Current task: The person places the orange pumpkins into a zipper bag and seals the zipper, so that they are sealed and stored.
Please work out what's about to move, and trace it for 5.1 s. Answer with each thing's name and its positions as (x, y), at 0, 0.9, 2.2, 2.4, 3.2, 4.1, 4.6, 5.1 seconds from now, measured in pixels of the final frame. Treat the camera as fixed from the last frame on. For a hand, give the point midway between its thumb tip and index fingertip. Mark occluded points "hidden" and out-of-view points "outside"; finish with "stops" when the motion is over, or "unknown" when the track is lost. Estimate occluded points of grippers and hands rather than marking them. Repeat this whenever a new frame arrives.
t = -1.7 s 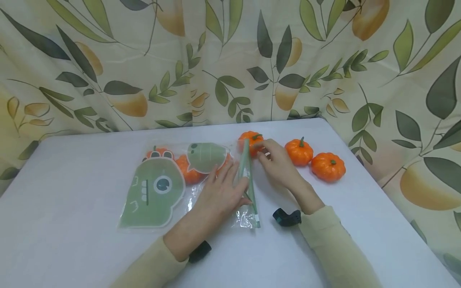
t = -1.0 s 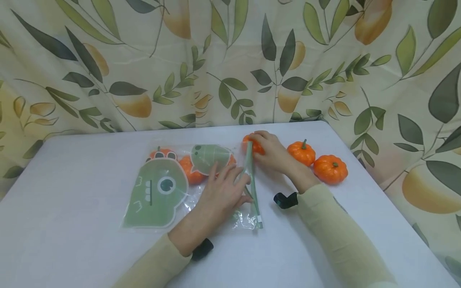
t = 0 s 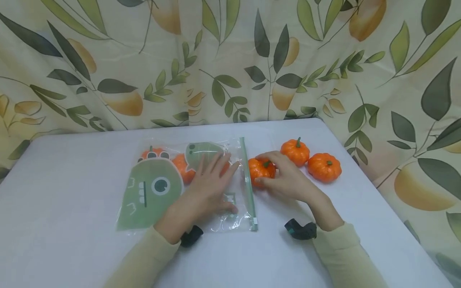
small orange pumpkin: (261, 172) (254, 182) (250, 180) (250, 181) (242, 191) (235, 188) (228, 188) (225, 188)
left hand: (247, 186) (238, 200) (236, 201) (237, 200) (246, 195) unknown
right hand: (264, 170) (263, 178) (263, 175) (263, 177) (257, 186) (257, 187) (256, 191) (255, 190)

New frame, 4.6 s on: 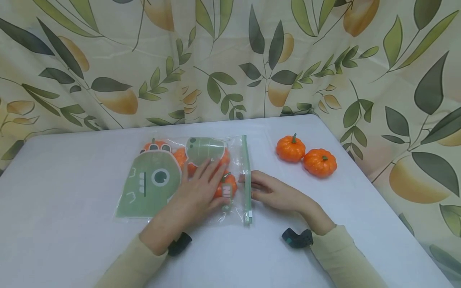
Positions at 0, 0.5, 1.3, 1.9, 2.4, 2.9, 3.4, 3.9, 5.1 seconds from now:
small orange pumpkin: (290, 149) (290, 149) (289, 149) (287, 149) (280, 156) (275, 168) (269, 171) (269, 173) (255, 180)
right hand: (252, 188) (251, 187) (290, 144) (290, 147) (288, 152) (279, 163) (275, 169) (273, 172) (259, 179)

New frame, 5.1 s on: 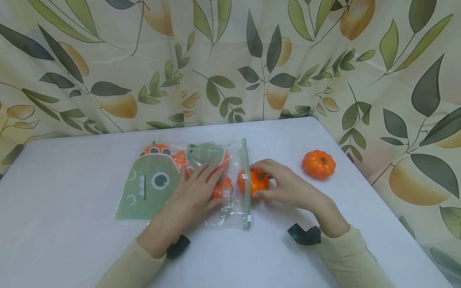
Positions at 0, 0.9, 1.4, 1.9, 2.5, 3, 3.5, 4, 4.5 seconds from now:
clear zipper bag with green dinosaur print: (186, 182) (186, 182) (186, 182) (185, 182) (185, 181) (185, 181) (185, 181) (189, 181) (195, 184)
small orange pumpkin: (254, 182) (248, 186) (245, 186) (239, 189) (231, 189) (224, 188) (219, 188) (224, 187) (230, 186)
right hand: (258, 182) (262, 182) (257, 182) (255, 182) (255, 188) (251, 190) (249, 194) (260, 193) (266, 183)

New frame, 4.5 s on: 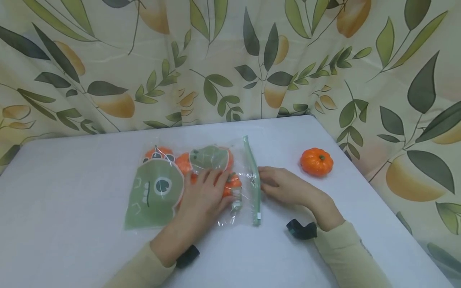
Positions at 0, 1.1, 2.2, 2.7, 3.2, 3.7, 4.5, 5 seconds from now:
small orange pumpkin: (316, 162) (314, 159) (301, 158) (278, 164) (262, 174) (256, 177) (250, 186) (246, 185)
right hand: (264, 182) (313, 156) (303, 155) (281, 162) (264, 172) (263, 174) (260, 183) (256, 183)

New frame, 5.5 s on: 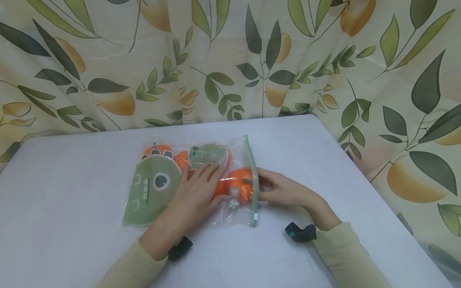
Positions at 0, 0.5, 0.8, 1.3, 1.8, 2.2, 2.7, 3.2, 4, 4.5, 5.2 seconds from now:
small orange pumpkin: (218, 187) (218, 187) (218, 187) (218, 187) (218, 187) (218, 187) (218, 187) (218, 187) (218, 187) (218, 187) (200, 198)
small orange pumpkin: (241, 186) (239, 186) (236, 188) (234, 188) (230, 187) (226, 187) (223, 183) (223, 183) (223, 183) (223, 183) (227, 180)
right hand: (255, 183) (260, 182) (259, 182) (260, 184) (258, 184) (256, 188) (260, 186) (265, 172) (260, 177) (261, 180) (260, 190)

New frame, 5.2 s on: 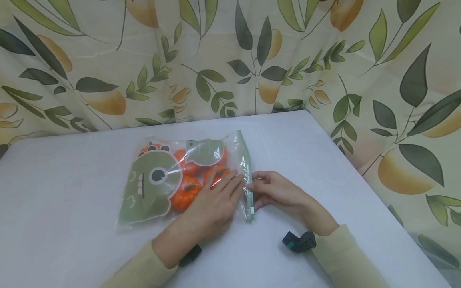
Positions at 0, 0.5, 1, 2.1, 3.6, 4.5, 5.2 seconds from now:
left hand: (248, 196) (245, 194) (245, 200) (246, 203) (247, 208) (248, 211) (249, 213)
right hand: (253, 187) (257, 200) (257, 191) (257, 184) (252, 166) (248, 153) (245, 143)

